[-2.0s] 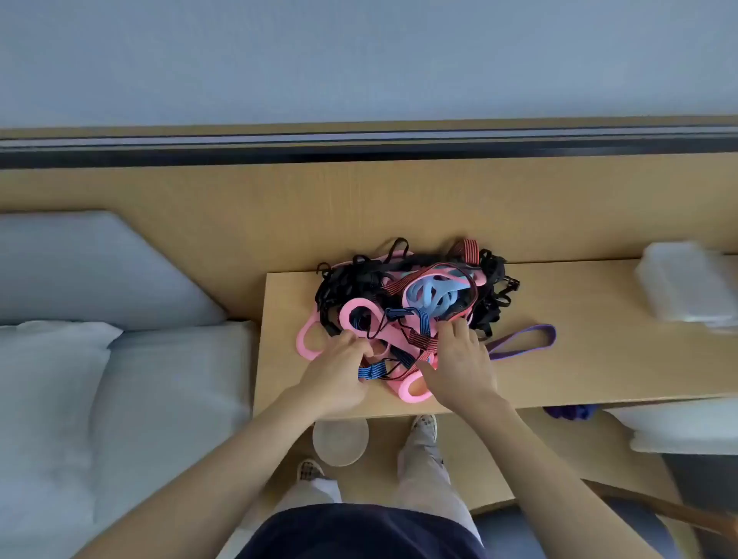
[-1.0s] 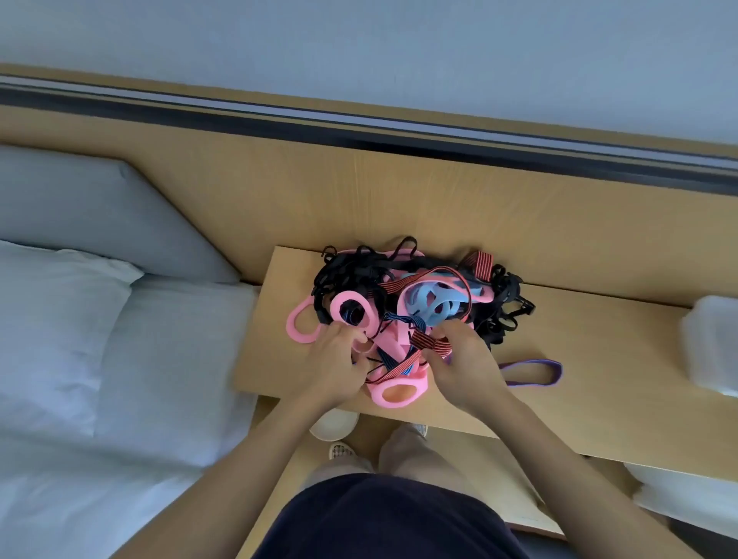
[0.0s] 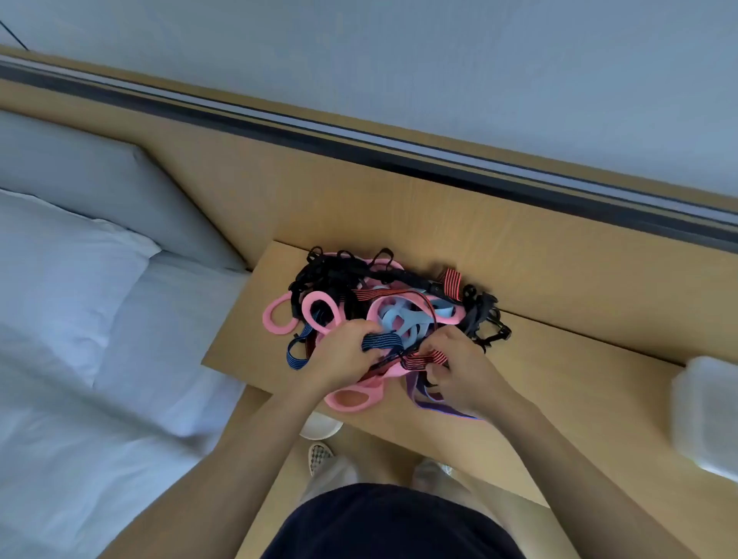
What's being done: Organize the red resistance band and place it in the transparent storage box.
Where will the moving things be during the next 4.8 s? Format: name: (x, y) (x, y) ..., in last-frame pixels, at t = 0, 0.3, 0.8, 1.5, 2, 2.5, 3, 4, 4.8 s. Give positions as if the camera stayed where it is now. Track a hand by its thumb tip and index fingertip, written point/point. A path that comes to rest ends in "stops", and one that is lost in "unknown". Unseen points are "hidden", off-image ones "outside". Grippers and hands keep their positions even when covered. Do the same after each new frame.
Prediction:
red striped elastic strap: (423, 361) (411, 371) (395, 378) (437, 293) (428, 320) (399, 303) (368, 233) (431, 193) (528, 137)
blue striped elastic strap: (381, 341) (412, 348) (412, 341) (310, 345) (310, 345) (310, 345) (310, 345) (346, 339) (333, 359)
pink resistance band with handles: (355, 386) (355, 386) (355, 386) (371, 333) (366, 369) stops
bundle of black bungee cords: (334, 277) (334, 277) (334, 277) (334, 277) (334, 277) (334, 277) (334, 277) (334, 277) (390, 285)
left hand: (382, 349)/(386, 342) (383, 344)/(389, 333) (381, 345)/(392, 329) (403, 363)/(391, 346) (410, 367)/(402, 344) (385, 335)/(392, 334) (365, 237)/(384, 243) (329, 298)/(347, 288) (389, 266)/(401, 263)
right hand: (432, 364)/(420, 356) (419, 369)/(404, 356) (403, 370)/(390, 364) (468, 269)/(452, 261) (471, 301)/(460, 299) (462, 325)/(456, 307) (377, 305)/(383, 277) (425, 181)/(410, 201) (530, 107)/(491, 129)

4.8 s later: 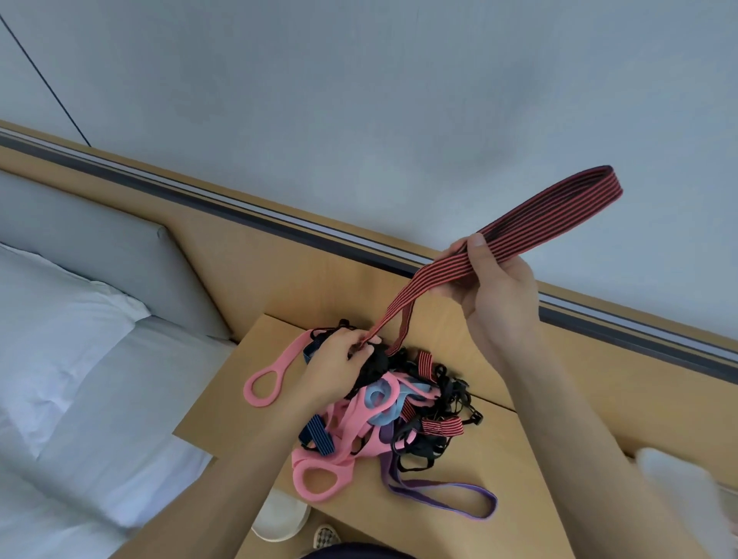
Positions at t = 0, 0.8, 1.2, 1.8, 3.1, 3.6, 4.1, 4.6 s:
red striped elastic strap: (479, 256) (456, 320) (449, 324) (429, 322) (475, 271) (462, 310) (480, 308) (466, 311)
bundle of black bungee cords: (369, 363) (356, 366) (356, 366) (356, 366) (333, 363) (366, 367) stops
left hand: (370, 345)/(380, 344) (319, 329)/(328, 346) (318, 343)/(331, 354) (317, 401)/(317, 408) (390, 374)/(385, 372) (354, 352)/(371, 345) (352, 350)/(367, 343) (338, 363)/(345, 346)
right hand: (475, 240)/(449, 251) (469, 276)/(453, 296) (460, 273)/(448, 294) (437, 278)/(423, 297) (473, 226)/(466, 247) (467, 260)/(464, 281) (486, 257)/(478, 275) (474, 268)/(465, 290)

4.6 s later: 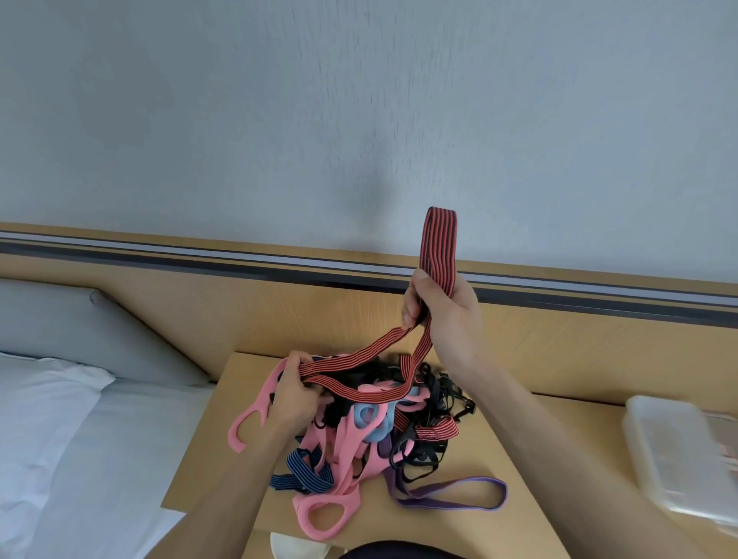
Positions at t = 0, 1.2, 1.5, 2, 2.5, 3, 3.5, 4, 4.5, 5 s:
red striped elastic strap: (421, 317) (500, 306) (504, 370) (578, 412) (560, 444) (576, 435) (578, 424) stops
red striped elastic strap: (435, 430) (435, 430) (435, 430) (435, 430) (435, 430) (435, 430) (440, 430) (446, 418) (443, 383) (435, 336)
bundle of black bungee cords: (346, 392) (346, 392) (346, 392) (346, 392) (346, 392) (346, 392) (346, 392) (346, 392) (332, 383) (363, 403)
left hand: (315, 389)/(317, 370) (342, 362)/(357, 362) (423, 371)/(432, 373) (482, 401)/(508, 397) (451, 438)/(458, 426) (401, 450)/(411, 447) (411, 438)/(402, 425) (379, 427)/(385, 414) (345, 388)/(350, 375) (415, 380)/(420, 380)
right hand: (418, 272)/(413, 298) (485, 226)/(491, 248) (473, 314)/(481, 325) (468, 418)/(478, 400) (508, 451)/(512, 449) (538, 453)/(592, 430) (433, 439)/(438, 411) (447, 421)/(446, 422) (464, 373)/(455, 382) (451, 324)/(437, 328)

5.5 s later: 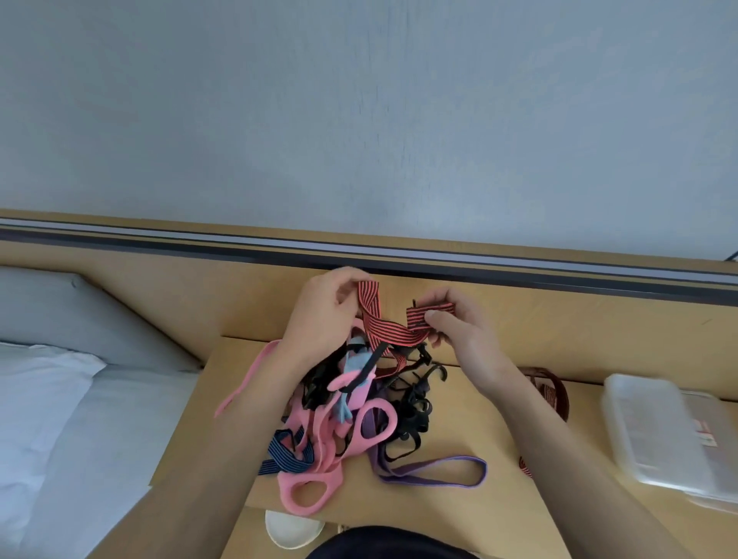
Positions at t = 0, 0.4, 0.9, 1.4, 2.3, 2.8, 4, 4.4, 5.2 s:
red striped elastic strap: (390, 326) (401, 283) (434, 224) (411, 288) (399, 262) (387, 300) (538, 420) (514, 417) (514, 417)
purple elastic strap: (427, 470) (427, 470) (427, 470) (427, 470) (427, 470) (427, 470) (427, 470) (412, 477) (362, 410)
left hand: (360, 289)/(379, 280) (407, 255)/(423, 247) (381, 336)/(385, 316) (365, 288)/(378, 281) (365, 246)/(373, 222) (386, 362)/(399, 359) (378, 414)/(393, 412) (359, 447)/(374, 445) (321, 430)/(355, 389)
right hand: (425, 315)/(417, 310) (366, 306)/(384, 314) (391, 236)/(388, 258) (400, 288)/(424, 306) (382, 290)/(385, 305) (394, 293)/(391, 293) (549, 415)/(562, 398) (423, 473)/(431, 459) (371, 411)/(362, 413)

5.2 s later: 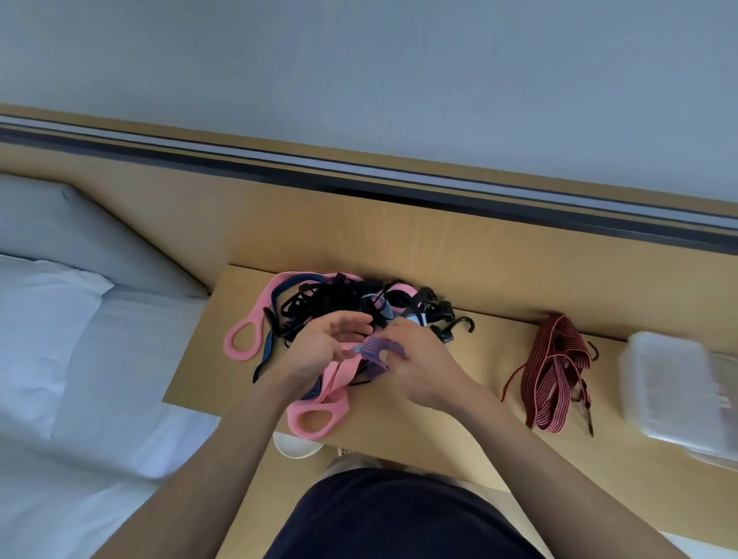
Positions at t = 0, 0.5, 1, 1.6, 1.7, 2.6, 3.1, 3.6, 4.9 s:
purple elastic strap: (378, 350) (389, 299) (383, 295) (392, 336) (393, 336) (458, 334) (558, 352) (539, 359) (524, 367)
blue striped elastic strap: (270, 346) (270, 346) (270, 346) (270, 346) (270, 346) (270, 346) (270, 346) (270, 346) (294, 393)
pink resistance band with handles: (329, 392) (329, 392) (329, 392) (329, 392) (362, 424) (340, 346) (324, 307) (309, 316) (294, 366)
left hand: (332, 365)/(368, 327) (385, 345)/(392, 331) (366, 297)/(382, 305) (371, 312)/(382, 309) (382, 345)/(374, 328) (336, 311)/(354, 303) (311, 271)/(335, 265) (305, 284)/(321, 273) (286, 384)/(261, 384)
right hand: (385, 351)/(375, 352) (399, 267)/(382, 261) (407, 281)/(405, 284) (383, 337)/(386, 344) (386, 333)/(386, 340) (450, 336)/(457, 343) (552, 350)/(567, 353) (519, 363)/(565, 349) (343, 378)/(335, 369)

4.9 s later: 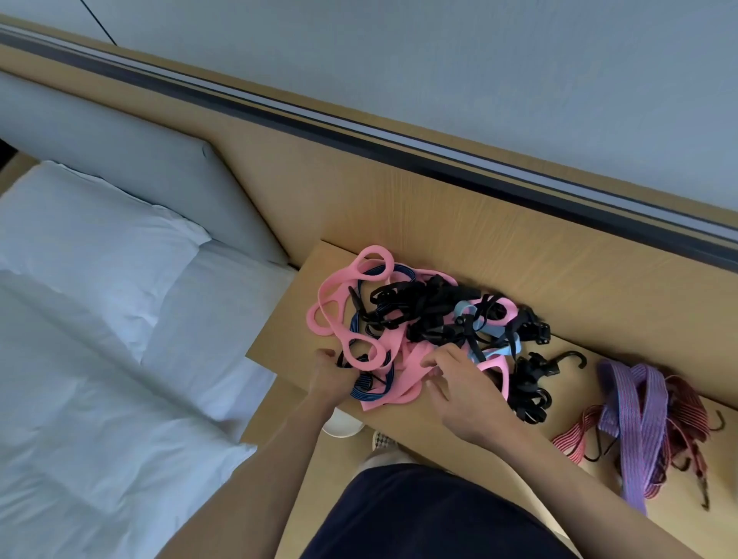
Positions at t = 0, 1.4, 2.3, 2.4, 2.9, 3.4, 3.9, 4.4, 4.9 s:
blue striped elastic strap: (369, 380) (416, 328) (430, 342) (429, 342) (433, 339) (424, 348) (453, 332) (501, 297) hidden
pink resistance band with handles: (352, 323) (352, 323) (352, 323) (352, 323) (387, 357) (376, 360) (379, 348) (396, 328) (393, 325)
left hand: (363, 369)/(336, 363) (371, 314)/(389, 305) (386, 328)/(408, 313) (390, 332)/(414, 313) (393, 341)/(375, 344) (376, 371)/(375, 358) (367, 363)/(361, 338) (403, 338)/(395, 324) (411, 312)/(387, 306)
right hand: (429, 380)/(421, 368) (412, 325)/(406, 318) (427, 348)/(409, 328) (411, 354)/(400, 337) (435, 336)/(418, 323) (427, 348)/(412, 341) (457, 325)/(434, 318) (483, 284)/(464, 270) (536, 258)/(522, 245)

